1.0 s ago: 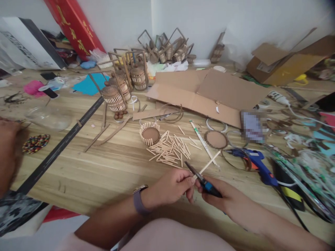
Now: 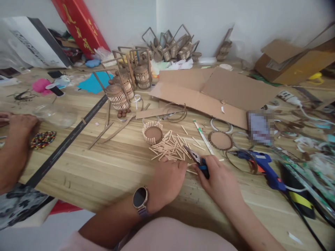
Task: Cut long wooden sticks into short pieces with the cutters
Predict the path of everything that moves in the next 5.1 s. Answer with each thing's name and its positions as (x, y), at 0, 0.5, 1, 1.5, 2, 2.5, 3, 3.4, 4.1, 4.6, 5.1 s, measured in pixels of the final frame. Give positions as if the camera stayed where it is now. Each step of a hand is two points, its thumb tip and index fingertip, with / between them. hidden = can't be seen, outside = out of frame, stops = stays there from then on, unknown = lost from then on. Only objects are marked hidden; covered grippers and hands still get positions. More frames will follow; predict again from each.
blue-handled cutters: (201, 164) (223, 167) (203, 174) (204, 171) (193, 172) (226, 193) (214, 191) (213, 191) (212, 191) (213, 190) (214, 186)
long wooden stick: (207, 162) (208, 170) (191, 177) (188, 155) (186, 154) (195, 163) (202, 173) (203, 174) (204, 175) (204, 175) (202, 166)
small bunch of short stick pieces: (186, 161) (187, 161) hidden hidden hidden (190, 169) (196, 179) (197, 180) (197, 182) (197, 181) (195, 173)
left hand: (180, 169)/(182, 171) (190, 161)/(190, 173) (194, 170)/(194, 180) (195, 164)/(193, 173) (194, 162)/(195, 168) (200, 172)/(198, 177) (207, 185)/(201, 193) (206, 187)/(201, 195) (208, 186)/(206, 198) (204, 184)/(204, 194) (200, 174)/(199, 185)
right hand: (195, 163)/(200, 165) (204, 166)/(206, 170) (197, 175)/(188, 161) (189, 173)/(191, 153) (187, 173)/(188, 156) (220, 200)/(212, 197) (207, 200)/(200, 198) (206, 201)/(197, 199) (209, 203)/(205, 199) (207, 201)/(200, 199) (206, 192)/(202, 190)

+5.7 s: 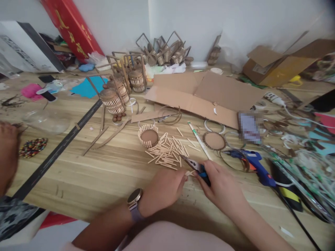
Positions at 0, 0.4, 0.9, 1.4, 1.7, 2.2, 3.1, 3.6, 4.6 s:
blue-handled cutters: (201, 170) (210, 162) (196, 178) (199, 172) (193, 172) (193, 172) (207, 162) (206, 162) (193, 184)
long wooden stick: (192, 174) (197, 163) hidden hidden hidden hidden hidden hidden hidden
long wooden stick: (201, 179) (201, 179) hidden hidden hidden (181, 171) (202, 152) (190, 142) (176, 138)
small bunch of short stick pieces: (187, 174) (185, 167) (183, 165) (181, 162) (181, 165) (161, 144) hidden hidden hidden
left hand: (186, 176)/(186, 180) (187, 169)/(186, 180) (190, 178)/(194, 185) (189, 164)/(188, 171) (190, 165)/(191, 172) (165, 146)/(168, 150) (193, 170)/(194, 174) (193, 167)/(191, 174) (184, 160)/(184, 169)
right hand: (196, 171)/(199, 174) (198, 162)/(202, 168) (193, 181)/(185, 168) (185, 175)/(190, 150) (181, 176)/(184, 154) (197, 176)/(189, 168) (196, 159)/(199, 159) (190, 162)/(194, 154) (186, 179)/(184, 181)

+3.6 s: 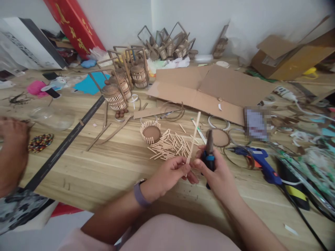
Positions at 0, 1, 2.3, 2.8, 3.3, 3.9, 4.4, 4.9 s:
blue-handled cutters: (209, 158) (196, 180) (209, 183) (208, 183) (208, 183) (207, 182) (223, 169) (200, 164)
long wooden stick: (194, 139) (179, 135) (210, 154) (209, 154) (212, 154) (211, 154) (203, 141) (220, 156)
left hand: (196, 163)/(194, 170) (187, 156)/(187, 165) (202, 179)/(198, 192) (202, 179)/(198, 193) (201, 178)/(198, 187) (200, 175)/(199, 188) (183, 159)/(183, 168) (179, 166)/(182, 168)
right hand: (193, 158)/(197, 151) (188, 175)/(186, 177) (207, 197)/(198, 193) (208, 197)/(197, 193) (207, 195)/(199, 191) (206, 195)/(200, 191) (211, 171)/(208, 166) (194, 163)/(193, 162)

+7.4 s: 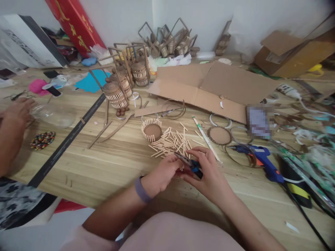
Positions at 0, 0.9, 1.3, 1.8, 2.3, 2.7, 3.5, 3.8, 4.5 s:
blue-handled cutters: (194, 167) (223, 185) (211, 182) (211, 182) (210, 181) (210, 180) (211, 177) (231, 164) (200, 160)
long wooden stick: (184, 145) (195, 150) (205, 159) (207, 161) (208, 160) (209, 161) (206, 152) (199, 149) (214, 160)
small bunch of short stick pieces: (182, 167) (189, 162) (195, 172) (196, 173) (195, 172) (196, 172) (193, 166) (188, 161) hidden
left hand: (192, 157)/(191, 165) (198, 165)/(196, 172) (204, 177)/(200, 183) (206, 180)/(202, 186) (203, 176)/(198, 183) (202, 174)/(200, 183) (198, 166)/(197, 176) (192, 162)/(192, 171) (182, 167)/(183, 170)
right hand: (183, 170)/(186, 152) (213, 187)/(206, 183) (200, 184)/(199, 190) (200, 189)/(201, 195) (197, 186)/(201, 193) (199, 187)/(200, 190) (200, 180)/(202, 184) (217, 162)/(214, 159) (195, 159)/(199, 165)

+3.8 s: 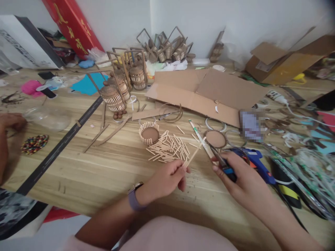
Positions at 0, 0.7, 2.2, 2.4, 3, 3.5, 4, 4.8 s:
blue-handled cutters: (226, 167) (197, 163) (196, 170) (192, 169) (199, 174) (190, 182) (210, 182) (205, 182)
long wooden stick: (196, 152) (210, 163) hidden hidden (175, 148) (180, 149) (190, 157) (198, 169)
small bunch of short stick pieces: (185, 165) hidden (182, 163) (181, 162) (177, 156) (178, 155) (185, 163) (190, 174)
left hand: (189, 166)/(189, 174) (179, 170)/(180, 174) (191, 164)/(189, 172) (192, 164)/(190, 171) (183, 154)/(182, 162) (185, 157)/(184, 164) (192, 166)/(193, 174) (199, 177)/(200, 190)
right hand: (213, 165)/(210, 162) (192, 162)/(196, 168) (182, 175)/(184, 153) (183, 173)/(183, 154) (195, 167)/(190, 174) (188, 189)/(181, 183) (213, 197)/(202, 189) (210, 201)/(202, 196)

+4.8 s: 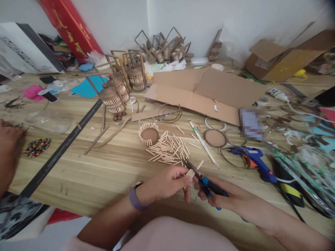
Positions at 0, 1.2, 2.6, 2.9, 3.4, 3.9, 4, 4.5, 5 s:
blue-handled cutters: (205, 182) (204, 182) (194, 166) (192, 165) (193, 164) (194, 168) (194, 167) (195, 165) (212, 150)
small bunch of short stick pieces: (189, 174) (189, 173) hidden hidden hidden (181, 165) (181, 165) (181, 166) (172, 146)
left hand: (199, 176)/(200, 190) (196, 172)/(195, 183) (181, 170)/(184, 172) (178, 171)/(181, 173) (181, 170)/(183, 174) (192, 163)/(187, 173) (193, 164)/(188, 174) (193, 166)/(190, 174) (173, 151)/(176, 148)
right hand: (210, 201)/(202, 196) (204, 197)/(191, 183) (199, 171)/(193, 167) (198, 172)/(192, 169) (196, 168)/(192, 169) (188, 170)/(186, 171) (189, 167)/(186, 165) (188, 166)/(187, 160) (209, 153)/(211, 149)

